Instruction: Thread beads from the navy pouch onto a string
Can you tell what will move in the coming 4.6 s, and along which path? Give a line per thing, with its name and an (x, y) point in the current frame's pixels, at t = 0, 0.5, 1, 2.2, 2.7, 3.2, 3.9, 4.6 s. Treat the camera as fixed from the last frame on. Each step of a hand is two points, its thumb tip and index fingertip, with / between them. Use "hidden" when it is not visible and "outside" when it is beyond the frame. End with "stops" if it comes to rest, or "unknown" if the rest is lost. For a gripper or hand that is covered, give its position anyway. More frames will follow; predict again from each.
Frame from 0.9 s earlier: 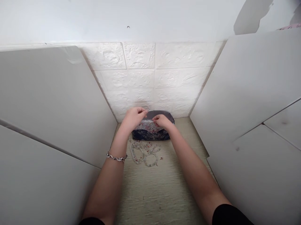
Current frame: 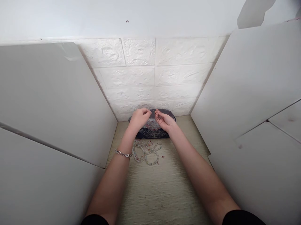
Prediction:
right hand: (158, 112)/(158, 110) (156, 111)/(155, 110) (156, 110)/(156, 110) (155, 111)/(154, 109) (155, 112)/(154, 110) (154, 112)/(153, 111) stops

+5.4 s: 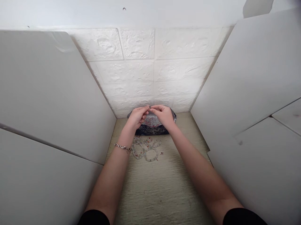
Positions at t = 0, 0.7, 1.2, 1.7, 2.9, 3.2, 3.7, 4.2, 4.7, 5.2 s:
thin clear beading string: (150, 108) (150, 109) (150, 110) (156, 105) (139, 117) (138, 119) (150, 106) (150, 108) (148, 108) (151, 108)
left hand: (150, 107)/(149, 111) (151, 107)/(152, 113) (151, 109)/(151, 113) (150, 106)/(151, 111) (136, 90)/(144, 94) (137, 94)/(142, 101) (147, 104)/(148, 95) (152, 110)/(151, 114) (149, 108)/(149, 112) (152, 110)/(152, 114)
right hand: (151, 109)/(150, 109) (151, 111)/(149, 110) (151, 111)/(151, 112) (164, 101)/(166, 103) (181, 100)/(184, 102) (179, 98)/(183, 102) (156, 106)/(156, 107) (153, 108)/(154, 110) (155, 112)/(155, 107) (158, 108)/(157, 107)

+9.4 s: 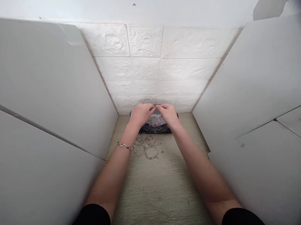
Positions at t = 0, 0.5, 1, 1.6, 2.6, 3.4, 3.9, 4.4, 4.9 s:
thin clear beading string: (155, 106) (157, 109) (162, 100) (136, 114) (155, 105) (154, 107) stops
left hand: (155, 109)/(154, 110) (157, 111)/(155, 115) (155, 101)/(157, 108) (130, 81)/(141, 89) (153, 108)/(155, 107) (154, 107)/(154, 113) (156, 107)/(154, 114) stops
right hand: (157, 105)/(155, 110) (158, 107)/(157, 111) (171, 90)/(170, 96) (199, 88)/(200, 92) (166, 97)/(166, 102) (162, 110)/(161, 105) (158, 104)/(160, 108) (159, 103)/(156, 107) (158, 105)/(159, 109)

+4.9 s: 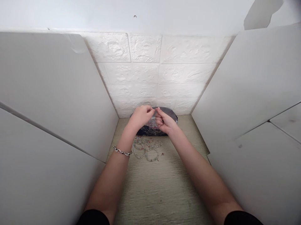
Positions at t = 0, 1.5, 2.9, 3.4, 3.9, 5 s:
left hand: (155, 110)/(152, 117) (155, 111)/(153, 117) (157, 110)/(156, 116) (158, 107)/(158, 111) (159, 108)/(160, 112) (158, 111)/(158, 114)

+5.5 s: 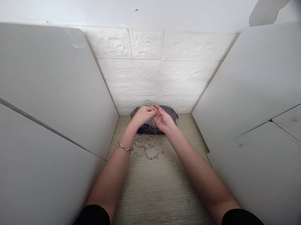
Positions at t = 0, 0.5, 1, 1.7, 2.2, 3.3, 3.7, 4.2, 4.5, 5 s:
right hand: (159, 109)/(157, 106) (159, 108)/(157, 106) (158, 108)/(156, 105) (158, 108)/(155, 100) (160, 108)/(155, 99) (158, 112)/(156, 112) stops

